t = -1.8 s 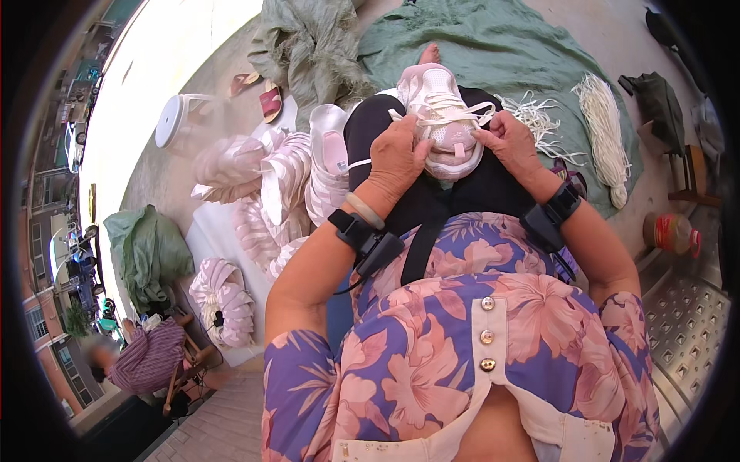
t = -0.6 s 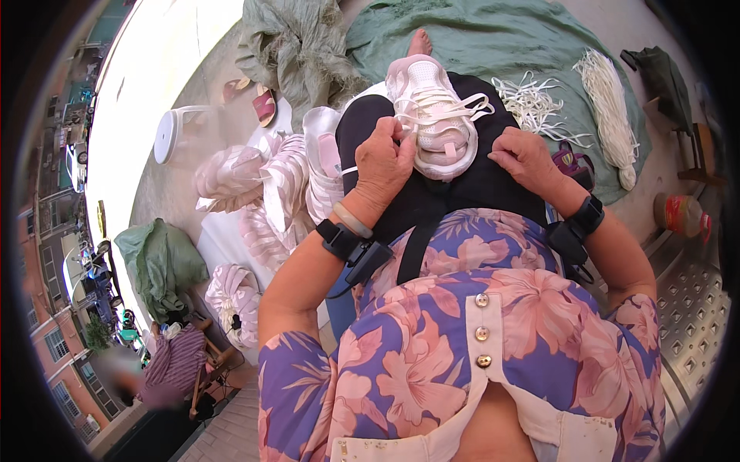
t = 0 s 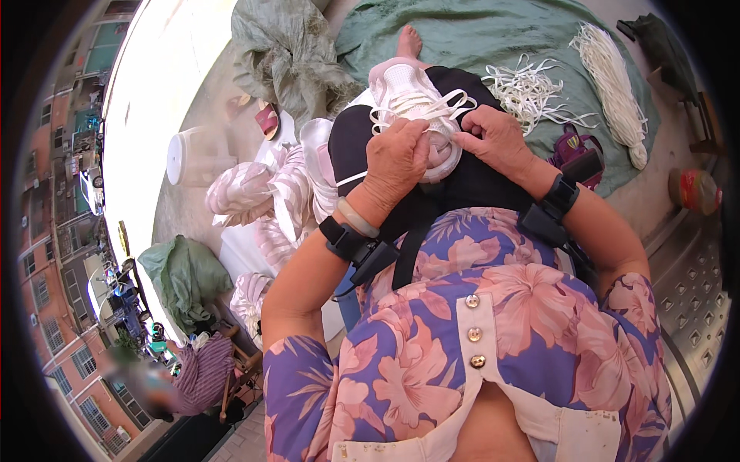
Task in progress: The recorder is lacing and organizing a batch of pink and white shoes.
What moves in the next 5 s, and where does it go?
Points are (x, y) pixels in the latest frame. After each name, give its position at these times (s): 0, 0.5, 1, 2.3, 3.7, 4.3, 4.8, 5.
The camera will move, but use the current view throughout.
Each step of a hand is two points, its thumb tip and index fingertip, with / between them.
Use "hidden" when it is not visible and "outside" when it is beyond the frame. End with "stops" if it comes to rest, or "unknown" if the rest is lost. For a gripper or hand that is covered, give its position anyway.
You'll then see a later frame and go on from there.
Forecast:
pink and white shoe upper: (414, 110) (410, 107) (414, 120) (412, 119) (409, 119) (405, 121) (399, 120) (379, 104)
pink and white shoe upper: (317, 150) (317, 150) (317, 150) (317, 150) (312, 162) (322, 161) (329, 153) (355, 141)
white shoelace: (419, 111) (426, 105) (415, 117) (409, 117) (379, 121) stops
left hand: (423, 133)/(421, 125) (436, 126)/(433, 125) (374, 170)/(372, 171) (375, 131)/(374, 128) (291, 189)/(288, 186) (292, 171)/(284, 165) (320, 193)/(297, 162) (354, 201)/(329, 159)
right hand: (459, 136)/(467, 130) (451, 135)/(457, 134) (459, 114)/(463, 113) (455, 108)/(458, 105) (475, 104)/(475, 88) (456, 140)/(453, 95) (450, 134)/(454, 84) (390, 188)/(386, 155)

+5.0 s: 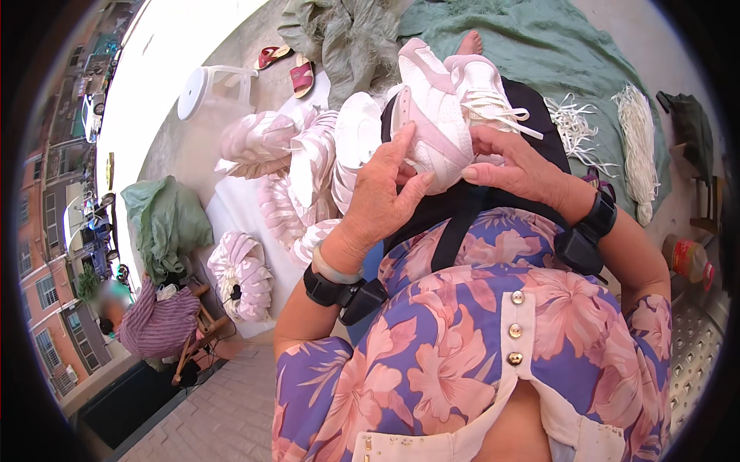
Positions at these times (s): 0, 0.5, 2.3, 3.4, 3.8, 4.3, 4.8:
pink and white shoe upper: (431, 119) (440, 109) (476, 121) (488, 124) (477, 121) (469, 120) (475, 121)
left hand: (423, 178)/(409, 126) (405, 140)/(397, 115) (438, 168)/(430, 178) (462, 154)/(450, 136) (458, 148)/(446, 122) (450, 148)/(438, 118) (458, 153)/(443, 123)
right hand: (468, 176)/(462, 143) (463, 134)/(442, 118) (523, 148)/(487, 121) (519, 161)/(523, 131) (504, 151)/(512, 131) (494, 158)/(504, 135) (504, 162)/(512, 137)

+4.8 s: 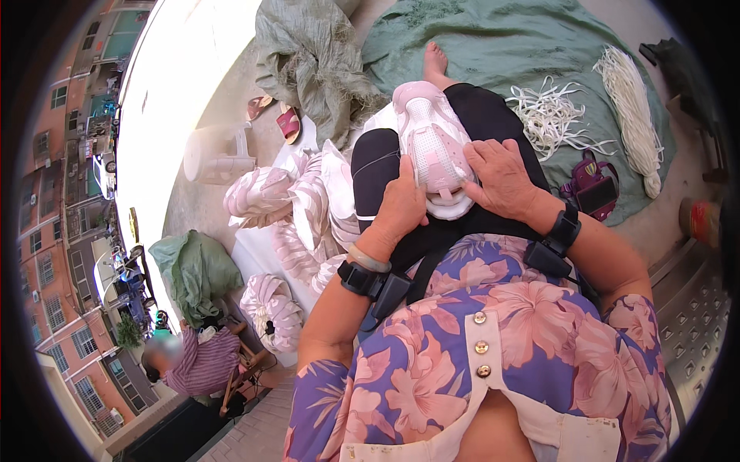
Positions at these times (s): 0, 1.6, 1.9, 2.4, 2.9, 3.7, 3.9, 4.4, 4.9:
white shoelace: hidden (530, 126) (531, 113) (494, 154) (498, 165) (447, 144) (440, 132) stops
left hand: (424, 186)/(407, 158) (371, 179)/(380, 182) (381, 173)/(391, 173) (501, 179)/(512, 136) (437, 197)/(437, 195) (438, 152)/(433, 143) (432, 140)/(424, 134) (435, 135)/(427, 131) (437, 134)/(427, 130)
right hand: (470, 185)/(472, 158) (521, 135)/(524, 127) (529, 114)/(528, 113) (510, 159)/(506, 157) (576, 126)/(571, 119) (463, 147)/(458, 140) (459, 130)/(457, 128) stops

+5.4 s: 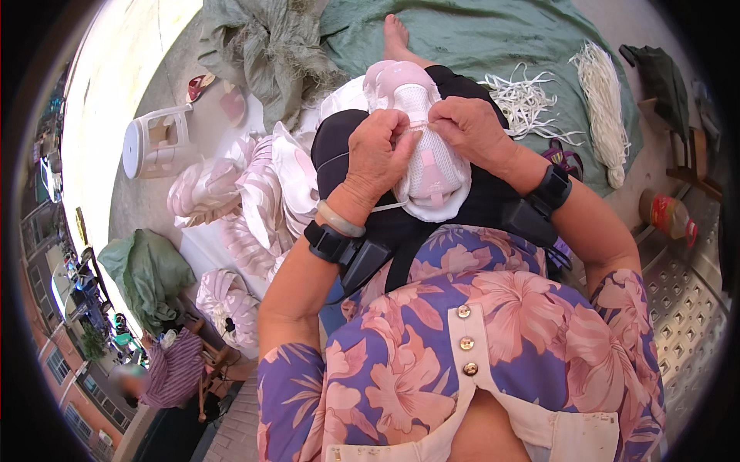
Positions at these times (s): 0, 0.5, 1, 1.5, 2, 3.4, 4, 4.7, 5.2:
white shoelace: (420, 125) (417, 125) (418, 124) (421, 120) (399, 123) (421, 150) (408, 183) (426, 122) (422, 117)
left hand: (415, 132)/(406, 123) (414, 136)/(406, 124) (412, 136)/(407, 125) (403, 116)/(396, 120) (252, 192)/(247, 198) (76, 245)/(75, 235) (38, 257)/(44, 256) (417, 159)/(412, 154) (423, 158)/(416, 153)
right hand: (435, 122)/(438, 121) (427, 125)/(433, 123) (431, 125)/(431, 124) (435, 122)/(435, 119) (461, 129)/(454, 110) (693, 137)/(690, 125) (694, 135)/(692, 128) (459, 126)/(458, 130) (443, 117)/(439, 115)

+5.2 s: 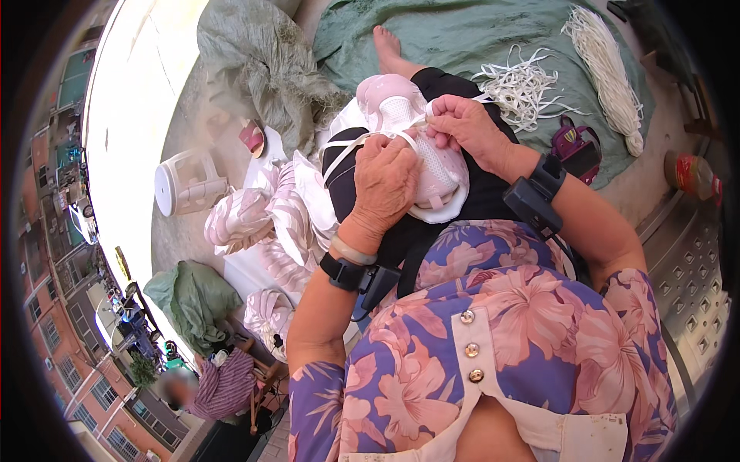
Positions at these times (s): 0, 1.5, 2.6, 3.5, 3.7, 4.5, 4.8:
pink and white shoe upper: (416, 144) (423, 137) (423, 137) (421, 134) (419, 136) (419, 125) (420, 123)
white shoelace: (409, 126) (394, 135) (389, 127) (390, 125) (387, 127) (390, 136) (389, 140)
left hand: (417, 165)/(409, 161) (355, 158)/(362, 159) (393, 135)/(386, 141) (406, 159)/(392, 150) (399, 159)/(387, 150) (391, 158)/(386, 151) (389, 157)/(392, 143)
right hand: (430, 121)/(428, 120) (432, 129)/(438, 119) (419, 162)/(401, 134) (423, 163)/(402, 140) (415, 160)/(398, 138) (403, 147)/(400, 135) (398, 151)/(400, 142)

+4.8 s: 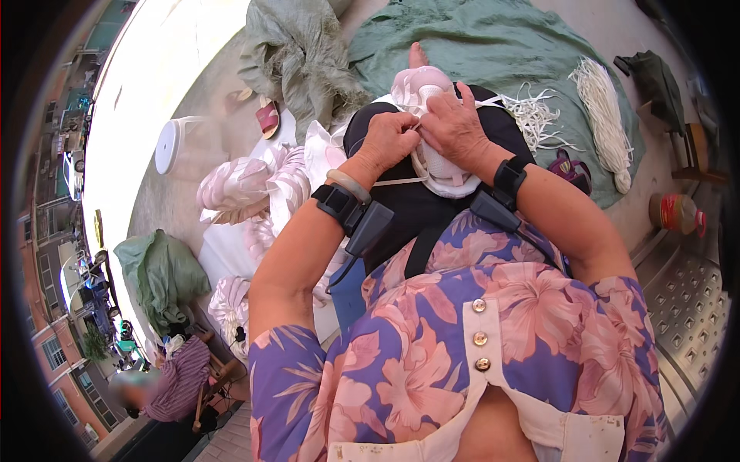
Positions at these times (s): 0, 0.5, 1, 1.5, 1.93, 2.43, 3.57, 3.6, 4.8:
white shoelace: (417, 120) (440, 119) (441, 119) (436, 119) (436, 126) (440, 115) (449, 115) (451, 115) (422, 132)
left hand: (414, 135)/(418, 125) (423, 139)/(409, 116) (423, 118)/(420, 113) (404, 108)/(405, 103) (411, 121)/(412, 115) (421, 116)/(406, 105) (443, 119)/(417, 84) (443, 120)/(417, 86) (275, 242)/(271, 248)
right hand: (424, 130)/(428, 121) (589, 192)/(594, 193) (512, 149)/(512, 134) (483, 164)/(487, 161) (575, 253)/(576, 251) (475, 139)/(469, 113) (465, 123)/(457, 109) (466, 124)/(456, 109) (453, 136)/(462, 102)

